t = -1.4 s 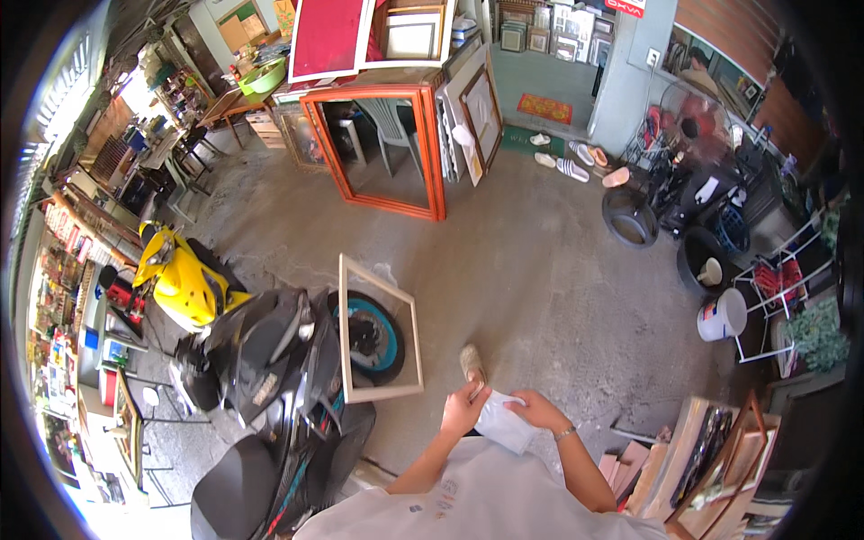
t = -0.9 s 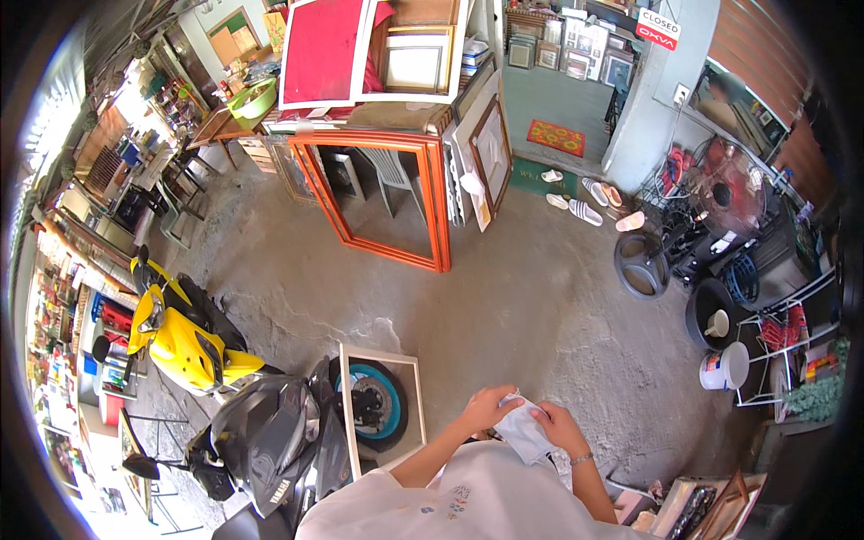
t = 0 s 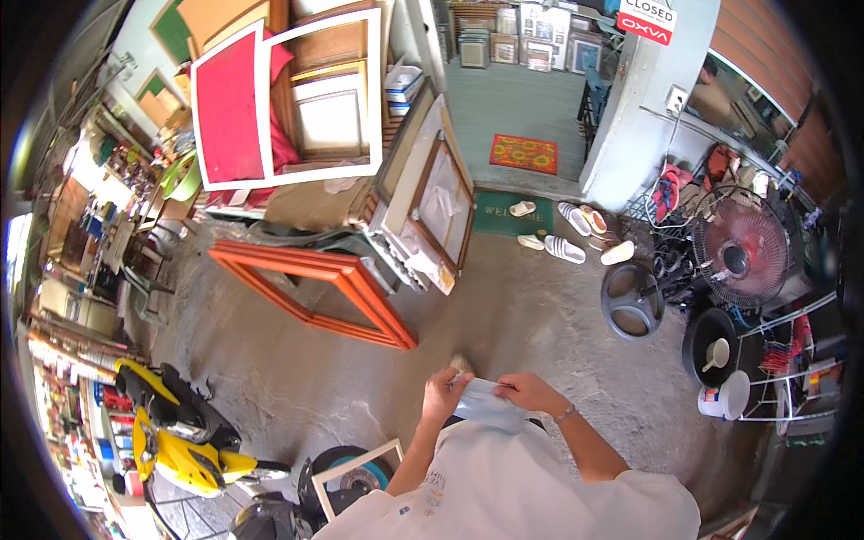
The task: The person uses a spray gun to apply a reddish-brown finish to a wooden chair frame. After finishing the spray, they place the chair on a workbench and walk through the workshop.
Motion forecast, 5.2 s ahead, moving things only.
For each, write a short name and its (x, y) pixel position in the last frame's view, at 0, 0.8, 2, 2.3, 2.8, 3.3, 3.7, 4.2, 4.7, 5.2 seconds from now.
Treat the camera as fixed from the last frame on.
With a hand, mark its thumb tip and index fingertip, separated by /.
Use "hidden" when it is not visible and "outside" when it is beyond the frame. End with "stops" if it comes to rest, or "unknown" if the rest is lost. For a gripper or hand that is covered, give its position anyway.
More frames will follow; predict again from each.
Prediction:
light blue face mask: (487, 404) (506, 246) (531, 192) (570, 215) (501, 199) (522, 224) (495, 222) (517, 239) (517, 237) (503, 240)
left hand: (471, 376)/(460, 378) (496, 225)/(490, 225) (470, 233)/(472, 240) (479, 319)/(488, 323) (482, 300)/(487, 308) (478, 318)/(484, 325) (486, 323)/(490, 331) (484, 323)/(489, 331) (480, 319)/(484, 326) (493, 333)/(497, 340)
right hand: (495, 391)/(502, 394) (506, 235)/(510, 239) (535, 195)/(538, 199) (558, 214)/(560, 216) (506, 205)/(510, 205) (526, 232)/(535, 230) (502, 229)/(509, 225) (522, 244)/(530, 239) (522, 243)/(532, 238) (509, 245)/(518, 240)

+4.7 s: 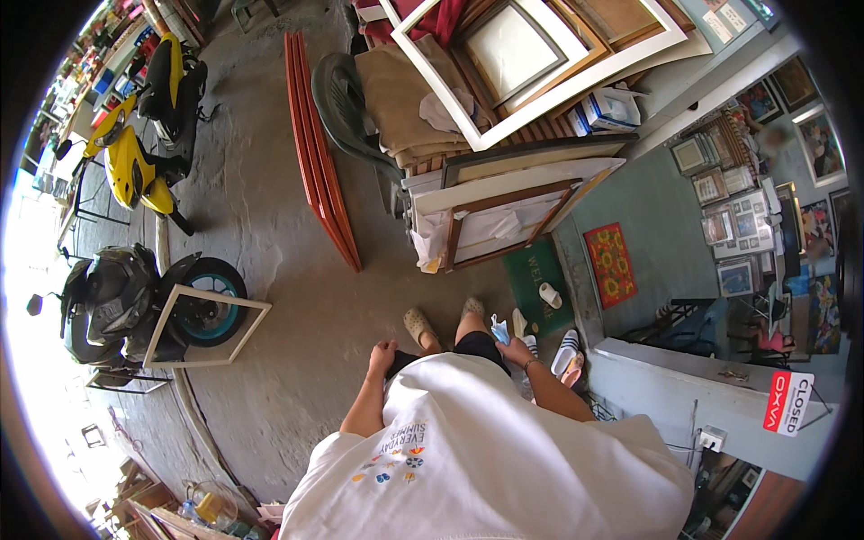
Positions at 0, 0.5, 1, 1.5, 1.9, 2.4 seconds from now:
light blue face mask: (501, 332) (490, 319) (483, 297) (481, 289) (478, 272) (443, 306)
left hand: (394, 342)/(393, 346) (388, 361)/(387, 365) (429, 431)/(428, 430) (477, 450)/(479, 445) (487, 447)/(481, 431) (466, 456)/(458, 446)
right hand: (495, 343)/(508, 346) (486, 330)/(499, 332) (483, 310)/(495, 307) (483, 301)/(493, 294) (481, 286)/(488, 280) (452, 320)/(457, 310)

